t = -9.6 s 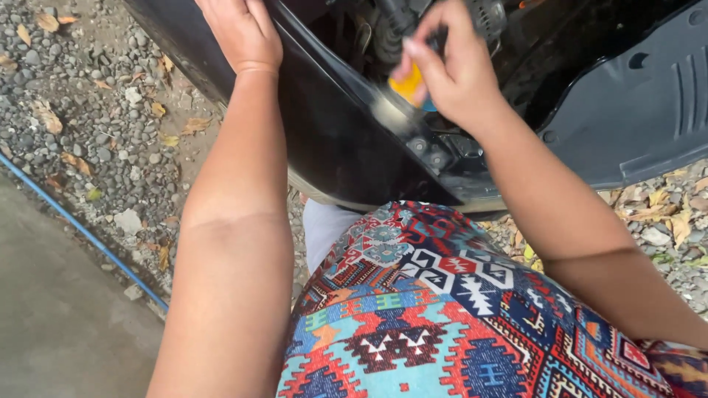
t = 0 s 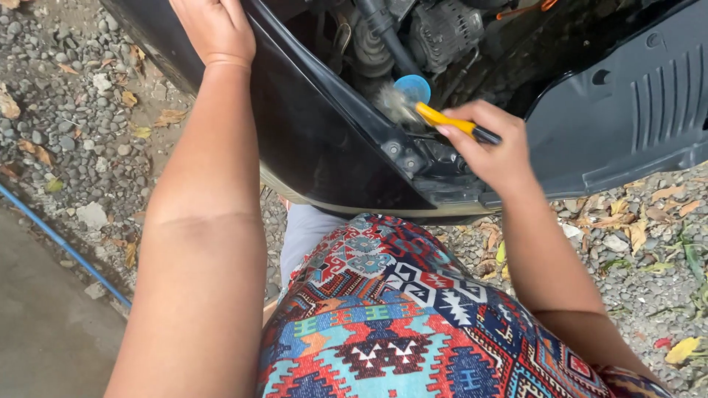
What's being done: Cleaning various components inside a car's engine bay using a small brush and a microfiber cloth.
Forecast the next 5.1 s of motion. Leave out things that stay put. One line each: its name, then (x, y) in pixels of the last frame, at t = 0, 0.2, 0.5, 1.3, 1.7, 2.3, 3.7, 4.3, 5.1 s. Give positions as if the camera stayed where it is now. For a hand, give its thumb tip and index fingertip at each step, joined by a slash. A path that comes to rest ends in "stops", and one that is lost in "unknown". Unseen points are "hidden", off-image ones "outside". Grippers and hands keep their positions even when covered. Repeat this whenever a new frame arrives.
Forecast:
small brush with yellow and black handle: (434, 117) (421, 119) (428, 112) (384, 80) (342, 44) (356, 31) (355, 36) (410, 9) (405, 0)
right hand: (443, 127)/(447, 120) (431, 116)/(435, 119) (436, 102)/(443, 115) (368, 58)/(379, 53) (335, 49)/(348, 42) (348, 43)/(359, 41) (346, 48)/(359, 52) outside outside

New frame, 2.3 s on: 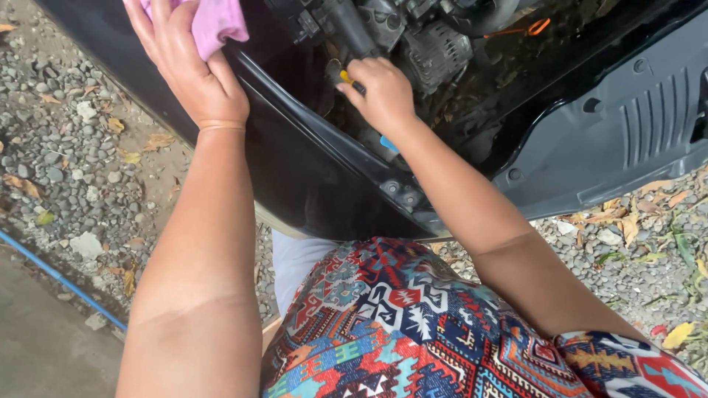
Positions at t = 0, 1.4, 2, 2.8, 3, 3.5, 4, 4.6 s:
small brush with yellow and black handle: (346, 76) (346, 83) (398, 48) (392, 38) (390, 37) (391, 54) (404, 62) (409, 73)
left hand: (200, 36)/(200, 1) (199, 45)/(199, 6) (201, 58)/(196, 18) (206, 52)/(212, 42) (205, 51)/(222, 38) (209, 50)/(226, 41) (211, 45)/(211, 58) (208, 48)/(210, 55)
right hand: (339, 87)/(350, 85) (337, 95)/(350, 99) (404, 30)/(413, 38) (403, 19)/(405, 31) (392, 30)/(402, 28) (399, 33)/(404, 45) (416, 35)/(427, 48) (427, 47)/(418, 68)

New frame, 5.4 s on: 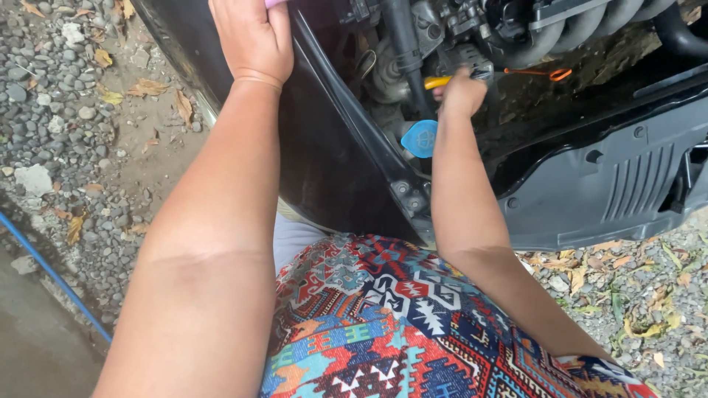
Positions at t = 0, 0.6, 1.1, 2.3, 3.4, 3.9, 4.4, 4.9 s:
small brush with yellow and black handle: (438, 82) (440, 38) (429, 45) (430, 5) (440, 10) (444, 31) (452, 32) (449, 36)
left hand: outside/(270, 2) outside/(265, 16) outside/(265, 2) outside outside stops
right hand: (462, 66)/(454, 79) (441, 46)/(446, 38) (443, 42)/(443, 44) outside (439, 30)/(440, 15) (446, 35)/(448, 29) (442, 32)/(444, 25) (451, 38)/(458, 33)

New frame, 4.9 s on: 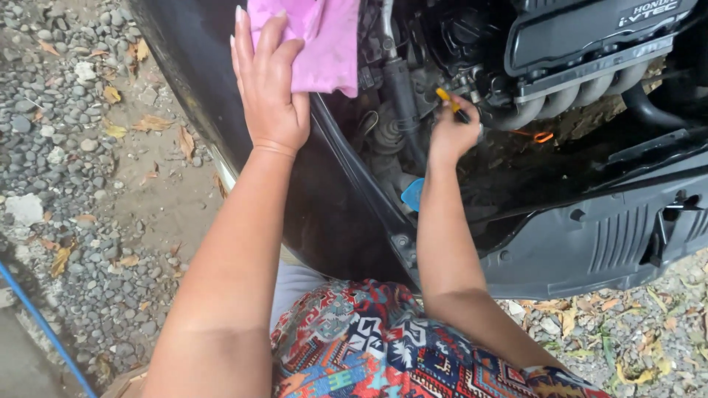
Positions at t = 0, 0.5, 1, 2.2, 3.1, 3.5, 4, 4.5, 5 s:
small brush with yellow and black handle: (447, 99) (458, 100) (466, 102) (441, 116) (463, 104) (471, 102) (469, 114) (475, 81) (489, 95)
right hand: (449, 102)/(455, 98) (455, 109)/(458, 97) (457, 112)/(455, 105) (434, 134)/(425, 131) (443, 129)/(436, 121) (448, 117)/(440, 112) (437, 125)/(464, 105) (459, 115)/(448, 104) (452, 104)/(448, 103)

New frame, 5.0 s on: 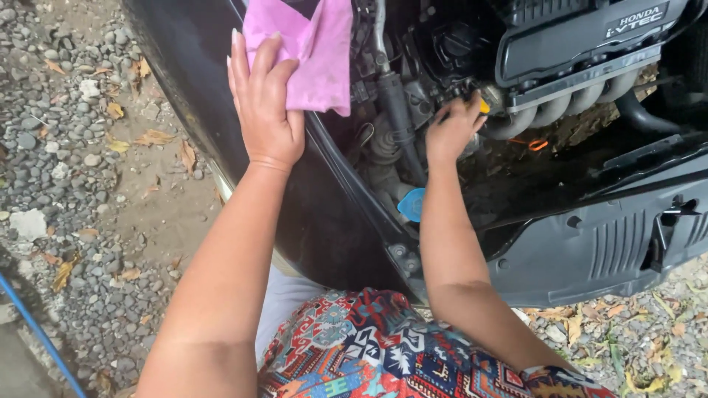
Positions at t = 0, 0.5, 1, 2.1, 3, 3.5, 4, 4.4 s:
small brush with yellow and black handle: (481, 106) (469, 107) (469, 105) (455, 85) (444, 76) (466, 81) (459, 74) (528, 39)
right hand: (445, 116)/(441, 115) (440, 124)/(432, 117) (446, 123)/(437, 115) (445, 96)/(436, 89) (435, 103)/(426, 98) (448, 106)/(441, 99) (448, 99)/(438, 88) (500, 70)/(547, 39)

